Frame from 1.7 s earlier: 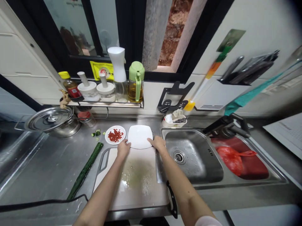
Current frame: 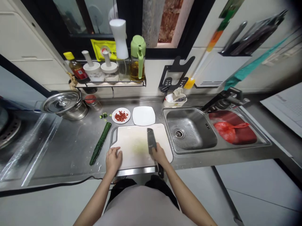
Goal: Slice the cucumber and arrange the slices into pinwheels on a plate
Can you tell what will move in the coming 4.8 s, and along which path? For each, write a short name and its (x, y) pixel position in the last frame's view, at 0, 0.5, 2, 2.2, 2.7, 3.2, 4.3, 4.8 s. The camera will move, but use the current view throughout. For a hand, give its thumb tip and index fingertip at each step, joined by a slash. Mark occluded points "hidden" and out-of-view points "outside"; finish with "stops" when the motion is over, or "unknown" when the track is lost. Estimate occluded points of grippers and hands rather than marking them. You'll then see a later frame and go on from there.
cleaver with black handle: (152, 145) (160, 142) (170, 138) (170, 140) (168, 142) (169, 143) (148, 141) (146, 140)
long green cucumber: (101, 143) (101, 143) (100, 142) (100, 142) (113, 147) (120, 151) stops
left hand: (120, 152)/(120, 147) (121, 151)/(120, 148) (106, 134)/(103, 130) (106, 134)/(102, 131) (122, 143)/(122, 137) (129, 148)/(131, 142) (135, 146)/(139, 140) (135, 145)/(138, 140)
right hand: (154, 148)/(152, 146) (161, 146)/(159, 144) (170, 143)/(170, 141) (171, 143)/(170, 141) (169, 145)/(168, 142) (169, 146)/(168, 144) (152, 149)/(151, 148) (149, 149)/(148, 148)

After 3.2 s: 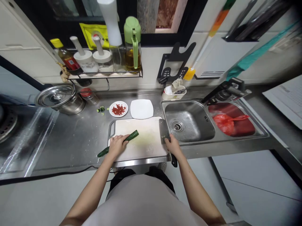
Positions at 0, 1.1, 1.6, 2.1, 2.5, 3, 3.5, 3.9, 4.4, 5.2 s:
cleaver with black handle: (166, 136) (144, 134) (141, 134) (141, 134) (140, 135) (139, 135) (138, 132) stops
left hand: (126, 141)/(129, 135) (133, 138)/(137, 132) stops
right hand: (166, 139)/(165, 137) (149, 141)/(149, 140) (146, 142)/(145, 140) (146, 143)/(145, 142) (146, 144)/(144, 143) (145, 145)/(143, 143) (143, 143)/(141, 141) (143, 141)/(140, 140) (142, 141)/(140, 139) unknown

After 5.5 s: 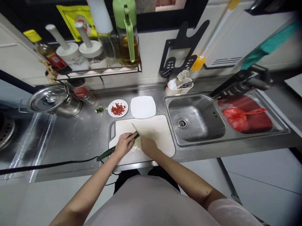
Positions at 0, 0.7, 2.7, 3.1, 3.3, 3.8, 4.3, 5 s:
cleaver with black handle: (138, 132) (138, 132) (148, 135) (151, 132) (150, 132) (149, 133) (147, 133) (140, 135)
thin cucumber slice: hidden hidden (141, 129) (120, 128) (120, 125) stops
left hand: (133, 139)/(137, 133) (134, 140)/(137, 134) (138, 129)/(139, 127) (117, 127)/(117, 126) (118, 125)/(118, 124) (116, 123)/(119, 122) (134, 137)/(135, 134) (135, 138)/(138, 135)
right hand: (144, 142)/(142, 140) (145, 141)/(144, 139) (157, 141)/(153, 137) (159, 141)/(158, 142) (157, 141)/(157, 142) (157, 142)/(156, 142) (151, 141)/(152, 141) (146, 144)/(146, 143)

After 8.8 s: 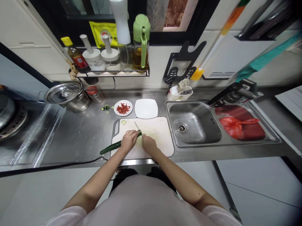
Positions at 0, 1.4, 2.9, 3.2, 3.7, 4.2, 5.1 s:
cleaver with black handle: (140, 131) (140, 132) (148, 136) (149, 135) (146, 135) (150, 133) (149, 132)
long green cucumber: (121, 143) (122, 143) (127, 141) (123, 142) stops
thin cucumber slice: hidden hidden hidden (146, 134) (139, 128) (129, 129) (127, 122)
left hand: (138, 134)/(140, 132) (137, 132)/(138, 130) (140, 135)/(145, 132) (144, 134)/(146, 131) (138, 126)/(139, 126) (127, 129)/(128, 128) (125, 120)/(126, 121)
right hand: (146, 140)/(144, 139) (147, 141)/(145, 140) (152, 138)/(150, 137) (155, 137)/(153, 136) (157, 138)/(153, 134) (156, 141)/(155, 142) (155, 140)/(154, 142)

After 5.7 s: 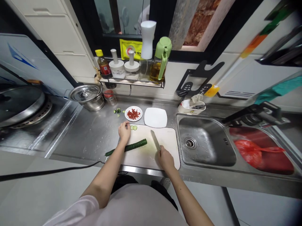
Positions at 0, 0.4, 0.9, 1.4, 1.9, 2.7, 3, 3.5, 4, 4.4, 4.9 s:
cleaver with black handle: (156, 142) (153, 142) (153, 142) (149, 142) (147, 141) (146, 140) (147, 142) (146, 141) (145, 139) stops
left hand: (129, 125)/(130, 124) (140, 141)/(142, 140) (144, 144)/(146, 142) stops
right hand: (161, 152)/(159, 150) (159, 151)/(158, 151) (159, 152)/(158, 151) (153, 151)/(152, 151) (152, 152)/(150, 150) (151, 150)/(149, 147) (151, 153)/(149, 150) (150, 153)/(148, 150) (148, 150)/(147, 147) stops

